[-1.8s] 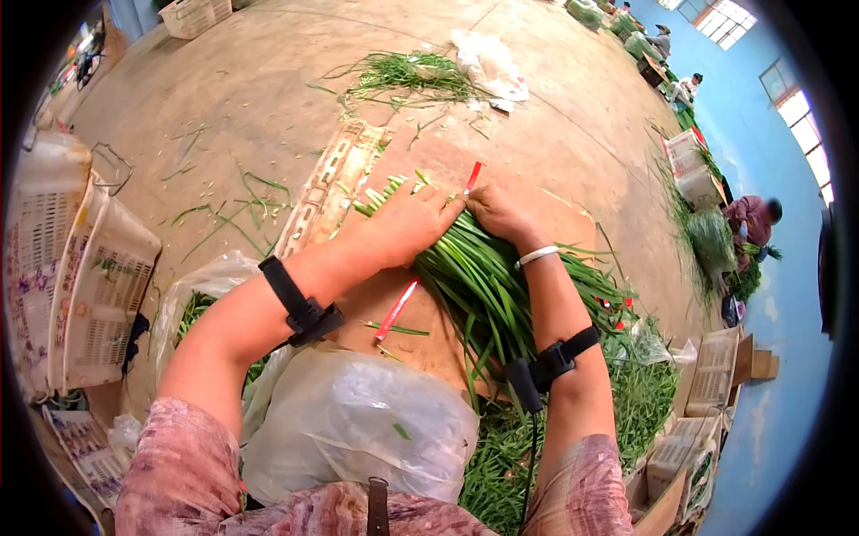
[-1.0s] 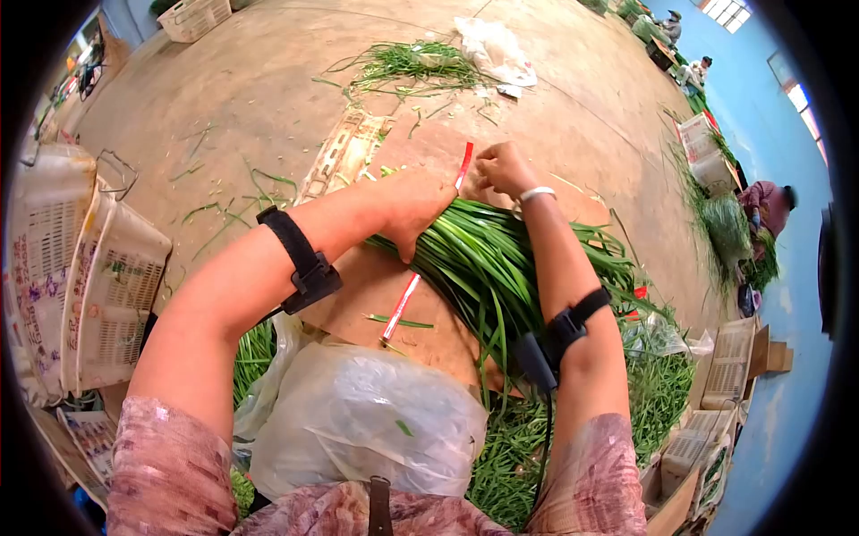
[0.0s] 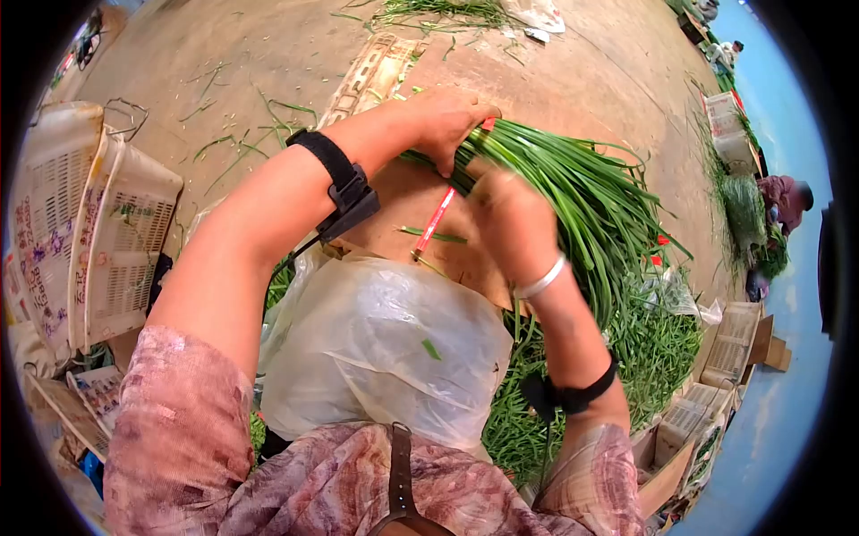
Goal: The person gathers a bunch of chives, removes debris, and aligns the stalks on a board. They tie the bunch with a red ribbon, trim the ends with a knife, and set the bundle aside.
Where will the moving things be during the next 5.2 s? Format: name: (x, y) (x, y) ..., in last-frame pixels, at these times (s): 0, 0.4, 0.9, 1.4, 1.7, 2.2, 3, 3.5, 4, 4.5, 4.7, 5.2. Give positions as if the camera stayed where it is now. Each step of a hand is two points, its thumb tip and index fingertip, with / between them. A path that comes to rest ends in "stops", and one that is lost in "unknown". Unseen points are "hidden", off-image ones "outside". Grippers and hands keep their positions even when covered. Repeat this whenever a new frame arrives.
bunch of green chives: (544, 172) (554, 179) (566, 173) (563, 177) (551, 171) (572, 181) (571, 182) (579, 187) (579, 191) (578, 188) (573, 184) (580, 186)
red ribbon: (440, 212) (473, 176) (485, 168) (481, 147) (467, 152) (480, 158) (481, 167) (488, 172) (486, 176) (488, 122) (486, 164) (491, 171)
left hand: (446, 162)/(488, 120) (453, 166)/(489, 121) (461, 183)/(486, 127) (458, 164)/(468, 96) (378, 84)/(401, 73) (479, 77)/(485, 58) (479, 151)/(488, 121) (491, 144)/(525, 114) (499, 141)/(518, 116) (486, 122)/(492, 102) (484, 123)/(486, 102) (492, 134)/(496, 116)
right hand: (471, 192)/(474, 167) (467, 180)/(463, 177) (493, 158)/(497, 156) (495, 137)/(494, 131) (485, 121)/(486, 116) (493, 129)/(495, 122) (492, 143)/(496, 143) (502, 137)/(503, 133) (498, 141)/(500, 135) (490, 140)/(492, 135) (492, 134)/(493, 127) (501, 132)/(508, 127)

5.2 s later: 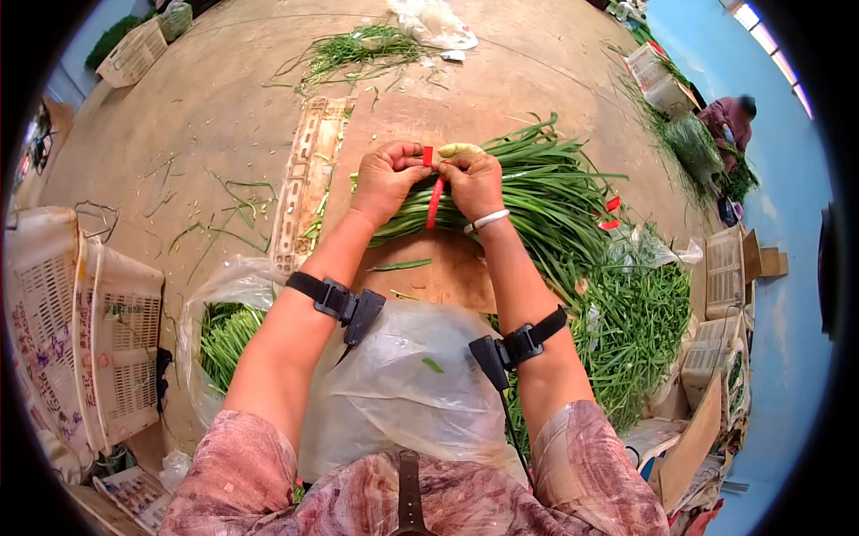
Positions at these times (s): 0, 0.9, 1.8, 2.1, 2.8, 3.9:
red ribbon: (436, 197) (435, 198) (433, 202) (428, 191) (429, 194) (436, 214)
left hand: (428, 165)/(427, 149) (431, 163)/(432, 154) (434, 162)/(431, 149) (428, 151)/(430, 142) (419, 160)/(416, 158) (418, 210)/(428, 194)
right hand: (436, 161)/(441, 154) (436, 155)/(433, 151) (441, 178)/(443, 175) (435, 169)/(436, 167) (441, 180)/(443, 176) (439, 193)/(448, 169)

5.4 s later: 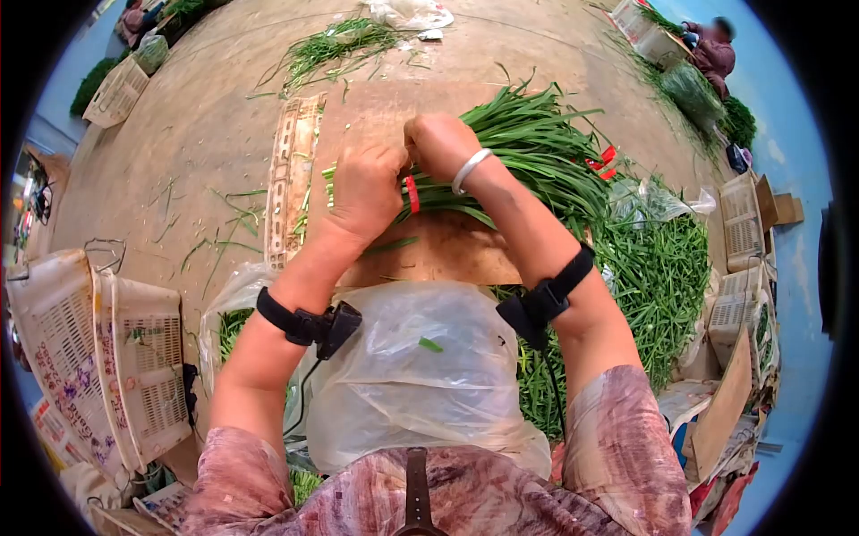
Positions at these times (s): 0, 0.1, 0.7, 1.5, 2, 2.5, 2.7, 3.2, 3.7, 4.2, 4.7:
bunch of green chives: (503, 150) (503, 148) (491, 155) (513, 152) (475, 153) (472, 153) (460, 159) (320, 99) (416, 199) (414, 185) (397, 188)
red ribbon: (412, 192) (412, 192) (407, 180) (415, 178) (407, 187) (410, 182) (395, 172) (415, 173) (433, 175) (451, 176) (444, 183)
knife with wooden handle: (606, 287) (606, 287) (606, 287) (606, 287) (606, 287) (606, 287) (606, 287) (606, 287) (606, 287) (602, 301) (647, 330)
left hand: (397, 167)/(407, 167) (400, 168)/(410, 170) (393, 149)/(392, 125) (412, 205)/(418, 197) (409, 259)/(409, 251) (416, 210)/(423, 228) (383, 186)/(393, 179) (330, 68)/(343, 1) (456, 241)/(489, 165) (485, 245)/(527, 165) (490, 240)/(511, 176)
right hand: (414, 146)/(418, 145) (406, 148)/(408, 143) (408, 186)/(419, 165) (423, 122)/(425, 121) (401, 172)/(392, 141) (411, 202)/(391, 154) (386, 188)/(377, 121) (558, 272)/(583, 192) (581, 343)/(582, 346) (582, 339)/(588, 346) (608, 362)/(605, 360)

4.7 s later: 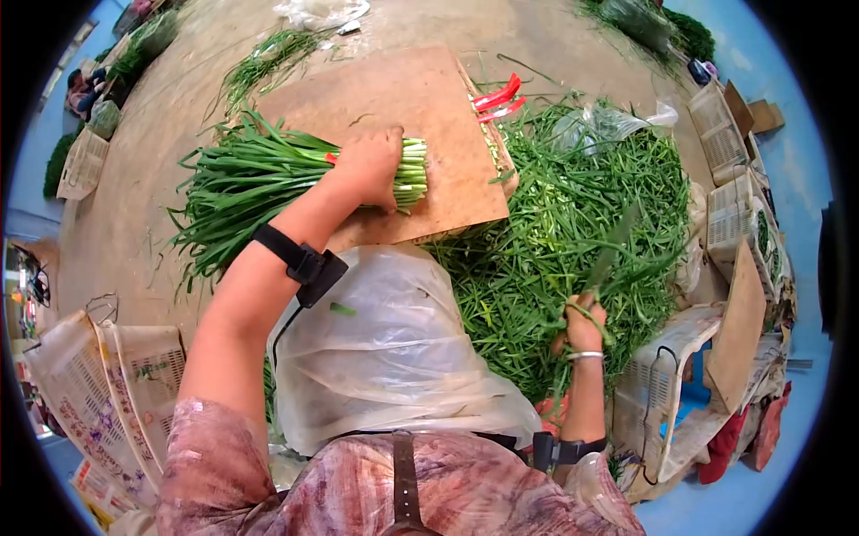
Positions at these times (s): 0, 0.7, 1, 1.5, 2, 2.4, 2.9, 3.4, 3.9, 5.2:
bunch of green chives: (289, 177) (284, 200) (284, 202) (285, 196) (284, 200) (268, 217) (255, 223) (317, 468) outside hidden
red ribbon: (330, 159) (338, 172) (340, 173) (336, 171) (329, 172) (341, 184) (355, 198) (368, 464) outside hidden
knife with wooden handle: (611, 255) (424, 167) (423, 165) (415, 154) (417, 150) (512, 212) (574, 261) stops
left hand: (391, 198)/(395, 132) (388, 188)/(381, 146) (387, 186)/(382, 147) (387, 184)/(386, 160) (389, 189)/(383, 150) (400, 214)/(405, 169) (341, 218)/(335, 156) unknown
right hand: (571, 298)/(568, 297) (437, 244)/(453, 238) (432, 238)/(449, 234) (421, 213)/(430, 216) (431, 210)/(434, 211) (564, 254)/(579, 252) (566, 213)/(576, 198) unknown

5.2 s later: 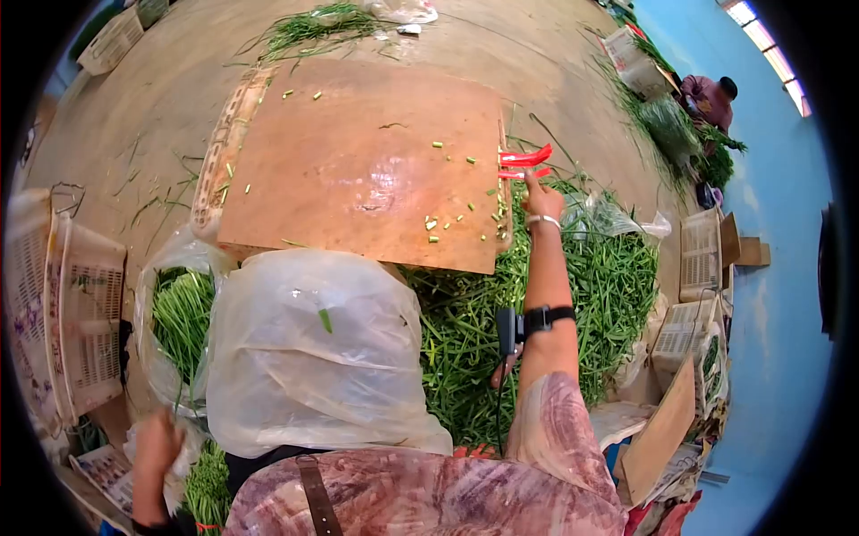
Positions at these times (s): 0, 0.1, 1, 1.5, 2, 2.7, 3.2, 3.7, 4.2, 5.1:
red ribbon: (521, 174) (518, 176) (573, 196) (354, 123) (305, 138) (302, 127) (256, 146) stops
left hand: (183, 435)/(169, 409) (175, 358)/(165, 321) (203, 248)/(196, 205) (300, 187)/(306, 189) (300, 189)/(311, 197) (198, 299)/(172, 309) (228, 300)/(204, 288) (200, 319)/(180, 306) (196, 316)/(180, 311) (193, 322)/(182, 309)
right hand: (526, 171)/(524, 184) (521, 163)/(521, 174) (639, 205)/(643, 184) (455, 41)/(427, 27) (307, 150)/(299, 123) (310, 152)/(301, 135) (246, 173)/(233, 160) (129, 277)/(122, 272) (235, 297)/(238, 289) (196, 299)/(201, 289)

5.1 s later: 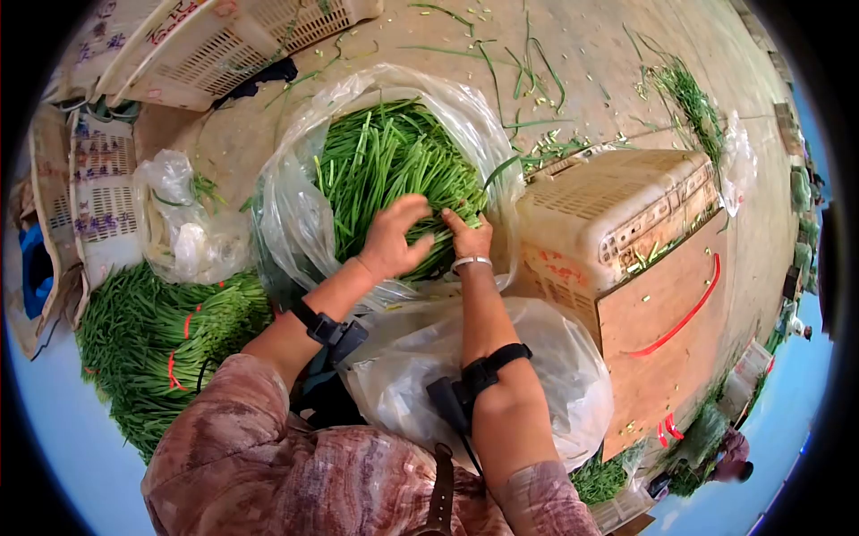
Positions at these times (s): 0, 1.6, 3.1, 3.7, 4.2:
handful of green chives: (432, 228) (428, 216) (725, 413) outside outside
left hand: (430, 239)/(428, 204) (449, 174)/(445, 175) (407, 234)/(440, 234) outside/(718, 533) outside
right hand: (444, 206)/(455, 198) (420, 202)/(428, 200) unknown

